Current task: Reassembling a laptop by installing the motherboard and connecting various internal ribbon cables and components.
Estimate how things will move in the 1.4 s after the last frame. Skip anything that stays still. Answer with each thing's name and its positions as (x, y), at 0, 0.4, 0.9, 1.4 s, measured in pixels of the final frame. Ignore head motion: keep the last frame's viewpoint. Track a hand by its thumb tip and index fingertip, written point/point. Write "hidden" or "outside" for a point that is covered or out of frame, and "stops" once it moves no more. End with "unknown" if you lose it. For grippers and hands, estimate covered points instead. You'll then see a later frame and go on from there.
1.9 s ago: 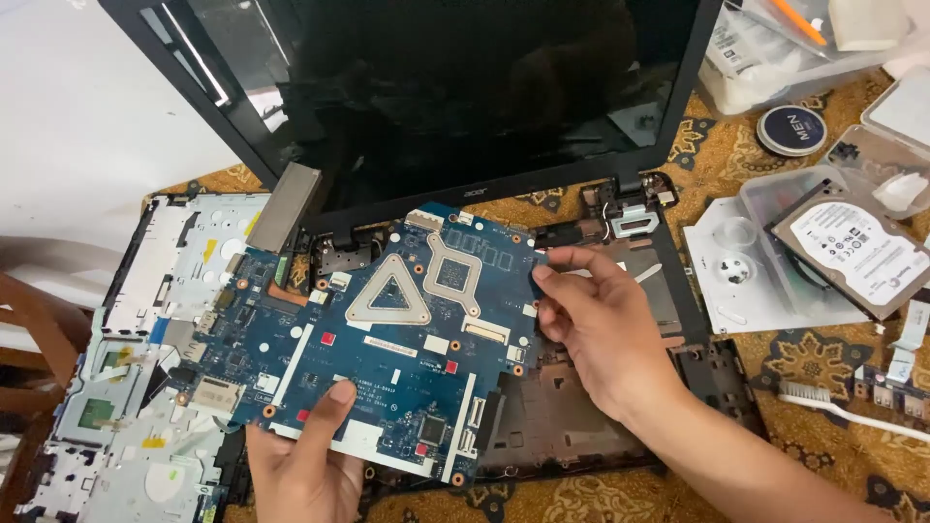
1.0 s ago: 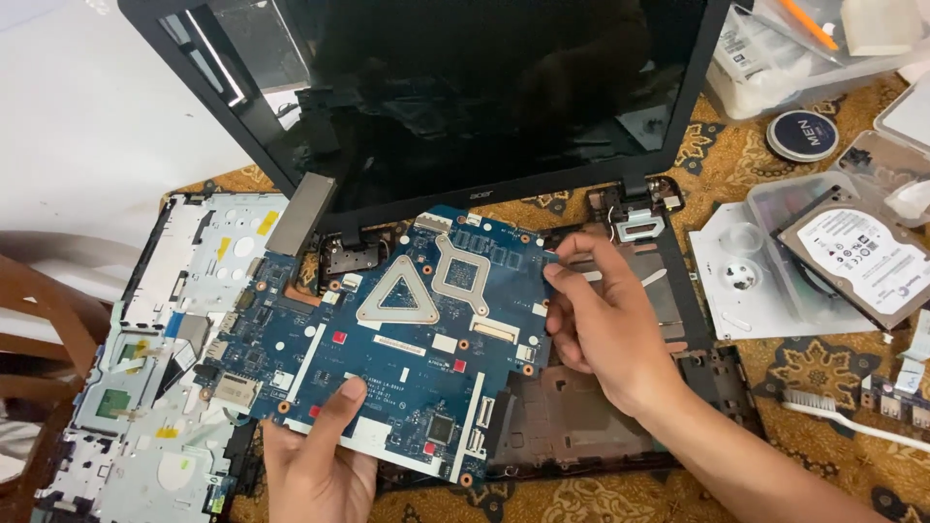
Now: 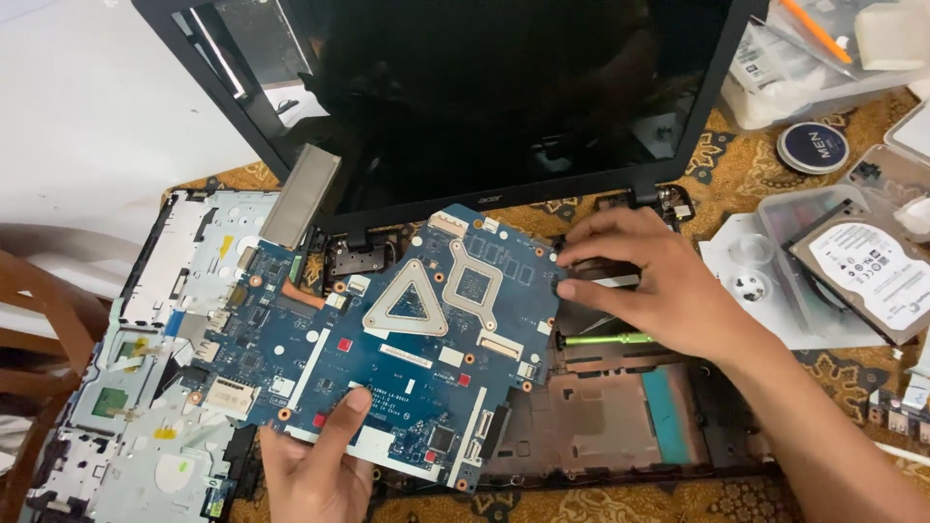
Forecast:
metal tweezers: (613, 280) (613, 280) (625, 294) (637, 307)
left hand: (352, 399)/(290, 458) (353, 396)/(293, 439) (366, 402)/(314, 404) (369, 404)/(306, 456)
right hand: (563, 294)/(552, 263) (565, 299)/(553, 264) (571, 309)/(555, 255) (647, 318)/(628, 311)

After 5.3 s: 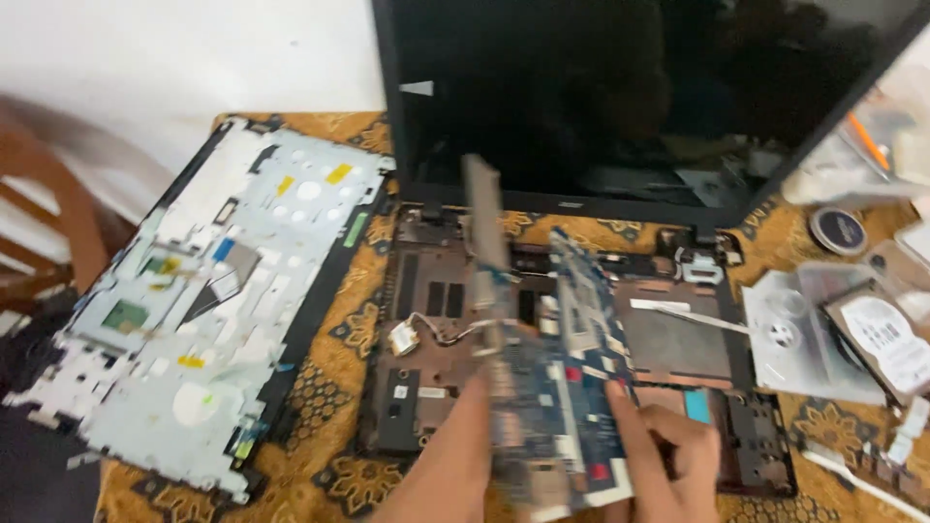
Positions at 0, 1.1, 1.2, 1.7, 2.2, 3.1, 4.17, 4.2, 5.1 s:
blue laptop motherboard: (559, 370) (540, 376) (533, 376) (516, 379) (510, 381) (543, 389) (594, 374) (595, 374) (527, 378)
small Wi-Fi card with antenna wires: (403, 338) (403, 338) (403, 338) hidden hidden (396, 342) (398, 321) (401, 321) (423, 312)
right hand: (606, 446)/(615, 385) (588, 421)/(576, 403) (582, 413)/(565, 425) (560, 400)/(593, 464) (539, 442)/(558, 405) (587, 436)/(589, 426) (625, 403)/(648, 464) (626, 403)/(647, 461) (545, 414)/(568, 458)

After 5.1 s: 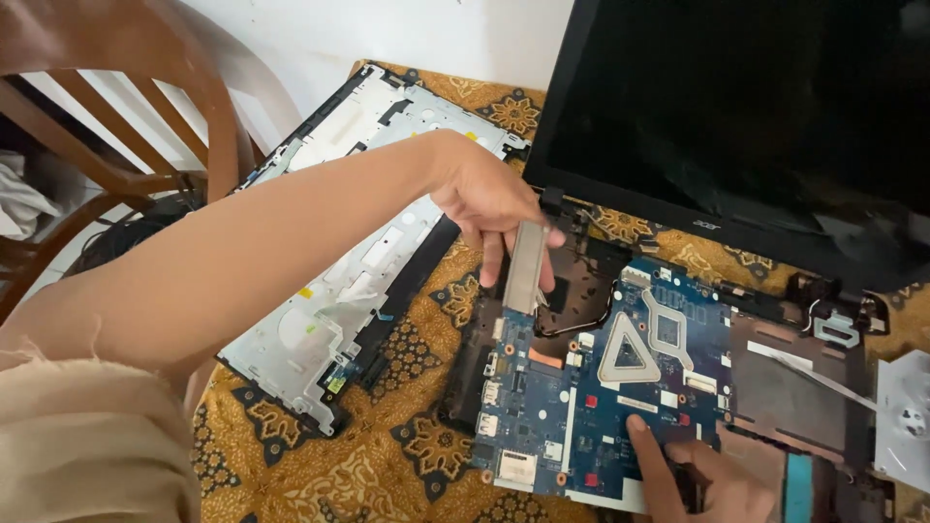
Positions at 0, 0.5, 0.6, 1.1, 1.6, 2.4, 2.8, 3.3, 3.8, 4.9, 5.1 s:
blue laptop motherboard: (613, 389) (601, 400) (601, 401) (599, 404) (584, 390) (573, 386) (575, 387) (590, 390) (586, 374) (584, 382) (584, 382)
small Wi-Fi card with antenna wires: (539, 296) (538, 299) (534, 295) (531, 291) (534, 297) (526, 308) (526, 308) (520, 297) (513, 300) hidden hidden
left hand: (561, 244)/(546, 293) (540, 296)/(536, 298) (529, 295)/(537, 294) (515, 281)/(540, 288) (511, 266)/(556, 286) (537, 252)/(574, 272) (561, 294)/(565, 268) (508, 453)/(532, 292) (491, 371)/(506, 298) (530, 298)/(532, 301) (534, 288)/(524, 300)
right hand: (626, 431)/(644, 482) (613, 433)/(640, 458) (612, 430)/(651, 448) (605, 440)/(646, 457) (600, 487)/(598, 429) (579, 453)/(618, 431) (589, 492)/(596, 427) (623, 492)/(636, 428) (727, 497)/(732, 465) (585, 370)/(558, 330) (582, 380)/(555, 330)

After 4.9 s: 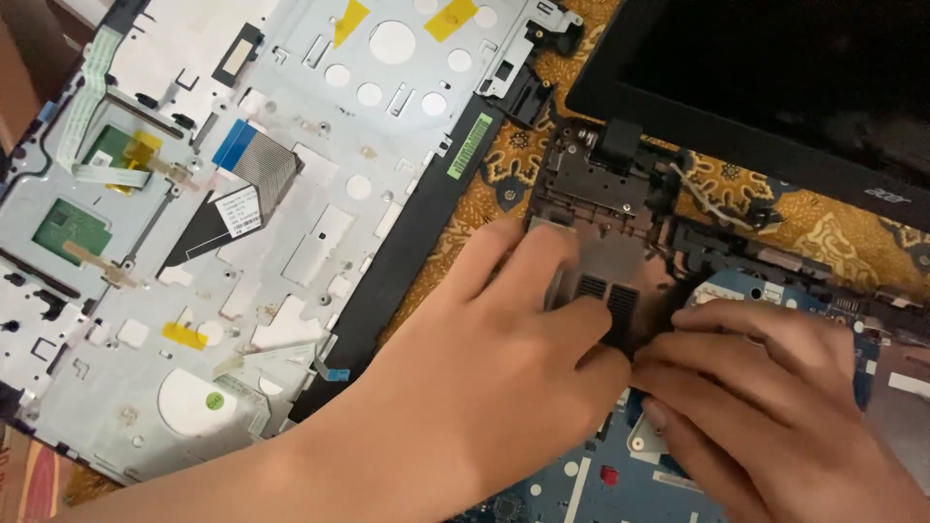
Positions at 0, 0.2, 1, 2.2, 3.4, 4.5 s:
small Wi-Fi card with antenna wires: hidden hidden hidden hidden (590, 381) (563, 376)
left hand: (596, 362)/(598, 367) (607, 356)/(589, 380) (606, 356)/(590, 377) (586, 360)/(592, 358) (603, 422)/(636, 378) (552, 515)/(509, 397)
right hand: (661, 437)/(622, 372) (659, 457)/(620, 380) (664, 438)/(613, 374) (674, 417)/(624, 355) outside/(902, 410) outside

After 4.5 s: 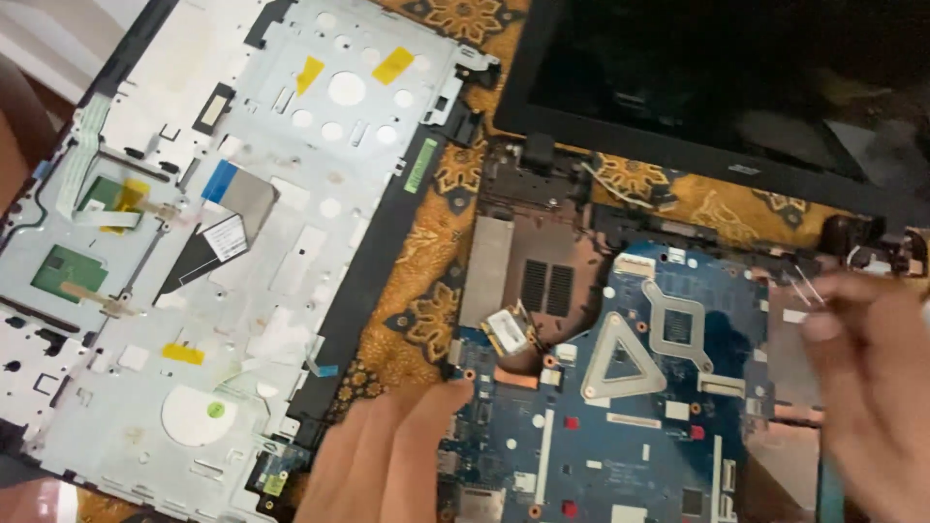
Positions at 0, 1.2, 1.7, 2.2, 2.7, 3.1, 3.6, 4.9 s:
metal tweezers: (811, 293) (605, 346) (574, 358) (571, 360) (565, 366) (576, 360) (626, 317) (610, 381)
left hand: (514, 458)/(470, 371) (533, 476)/(489, 395) (530, 462)/(516, 375) (541, 493)/(528, 376) (539, 499)/(529, 385) (537, 481)/(533, 365) (529, 479)/(525, 363) (537, 482)/(537, 347)
right hand: (810, 325)/(802, 292) (668, 398)/(615, 324) (629, 427)/(577, 359) (628, 507)/(578, 363) outside/(576, 363) (646, 428)/(591, 355) (631, 319)/(613, 282) (637, 426)/(617, 357)

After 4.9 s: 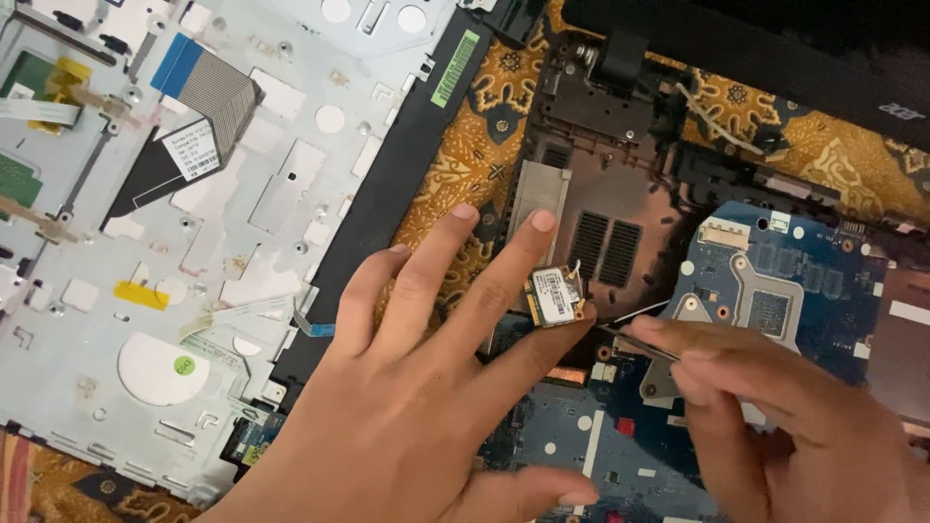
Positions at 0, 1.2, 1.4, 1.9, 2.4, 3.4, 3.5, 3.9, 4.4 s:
blue laptop motherboard: (666, 410) (666, 410) (666, 410) (666, 410) (666, 410) (666, 410) (666, 410) (666, 410) (687, 397)
metal tweezers: (668, 353) (668, 328) (669, 320) (667, 314) (660, 313) (818, 398) (832, 406) (883, 434) (914, 441)
small Wi-Fi card with antenna wires: (554, 296) (565, 295) (563, 295) (561, 293) (568, 296) (596, 334) stops
left hand: (591, 488)/(599, 310) (591, 463)/(575, 333) (589, 465)/(578, 330) (589, 474)/(583, 330) (594, 483)/(578, 334) (599, 504)/(596, 363) (600, 505)/(587, 364) outside/(517, 442) outside/(527, 505)
right hand: (695, 409)/(684, 327) (672, 368)/(663, 300) (666, 358)/(658, 285) (668, 355)/(654, 289) (662, 361)/(650, 298) unknown

